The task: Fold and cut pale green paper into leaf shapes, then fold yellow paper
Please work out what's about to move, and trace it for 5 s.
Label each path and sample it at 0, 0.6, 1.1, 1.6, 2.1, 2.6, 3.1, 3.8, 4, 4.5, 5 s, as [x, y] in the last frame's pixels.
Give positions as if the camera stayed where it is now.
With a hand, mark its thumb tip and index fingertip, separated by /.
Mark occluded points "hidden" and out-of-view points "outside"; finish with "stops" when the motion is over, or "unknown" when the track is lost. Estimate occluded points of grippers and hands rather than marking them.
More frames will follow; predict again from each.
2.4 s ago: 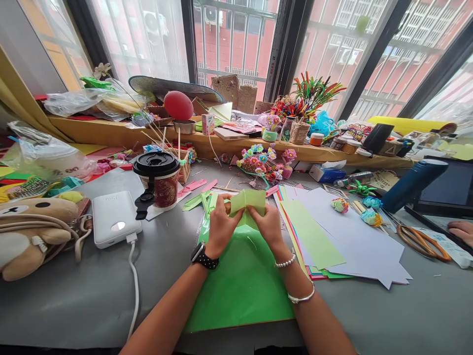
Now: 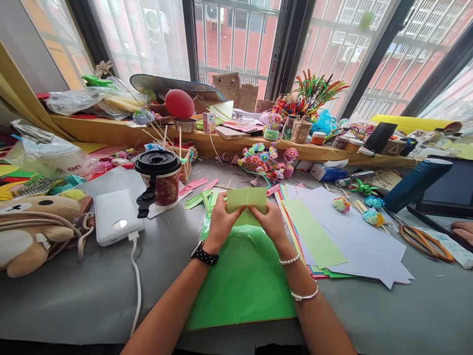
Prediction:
left hand: [246, 205]/[234, 196] [247, 205]/[235, 196] [248, 207]/[233, 198] [243, 202]/[244, 201] [244, 201]/[246, 202] [243, 201]/[243, 197] [242, 202]/[234, 189] [243, 207]/[245, 207] stops
right hand: [249, 205]/[252, 211] [250, 206]/[250, 206] [249, 205]/[250, 208] [256, 200]/[250, 206] [250, 204]/[246, 202] [251, 204]/[249, 206] [254, 203]/[252, 205] [250, 207]/[248, 207] [255, 204]/[252, 203] [253, 205]/[251, 204] [251, 207]/[249, 206]

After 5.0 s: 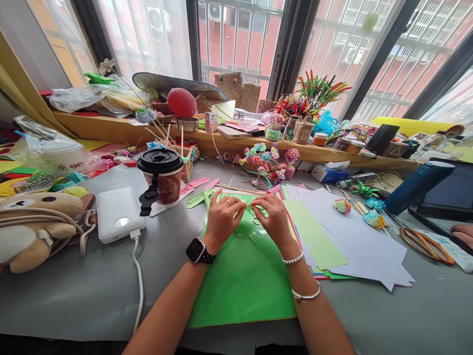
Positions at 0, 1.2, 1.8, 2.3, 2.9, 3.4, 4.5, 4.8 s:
left hand: [245, 207]/[248, 208] [245, 207]/[247, 209] [245, 207]/[248, 209] [245, 207]/[248, 208] [246, 208]/[248, 208] [246, 208]/[249, 207] [241, 201]/[241, 194] [248, 207]/[248, 195]

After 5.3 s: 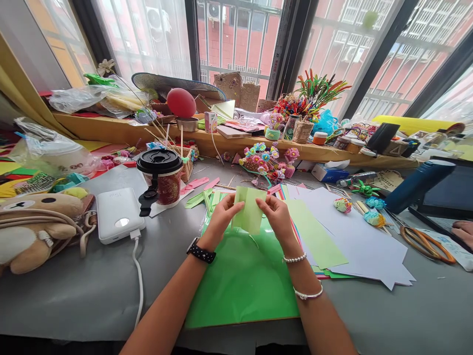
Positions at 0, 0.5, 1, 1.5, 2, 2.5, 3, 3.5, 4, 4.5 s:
small pale green paper square: [248, 209] [248, 214] [248, 220] [248, 220] [249, 223] [250, 224] [250, 224] [248, 221] [249, 221] [249, 225]
left hand: [246, 203]/[246, 196] [250, 205]/[246, 204] [248, 205]/[246, 204] [248, 204]/[247, 206] [247, 204]/[247, 204] [249, 206]/[249, 206] [249, 206]/[249, 206] [248, 205]/[241, 195] [248, 205]/[236, 194] [249, 205]/[234, 196]
right hand: [257, 201]/[261, 210] [254, 203]/[253, 207] [254, 204]/[252, 205] [253, 204]/[253, 207] [253, 204]/[253, 206] stops

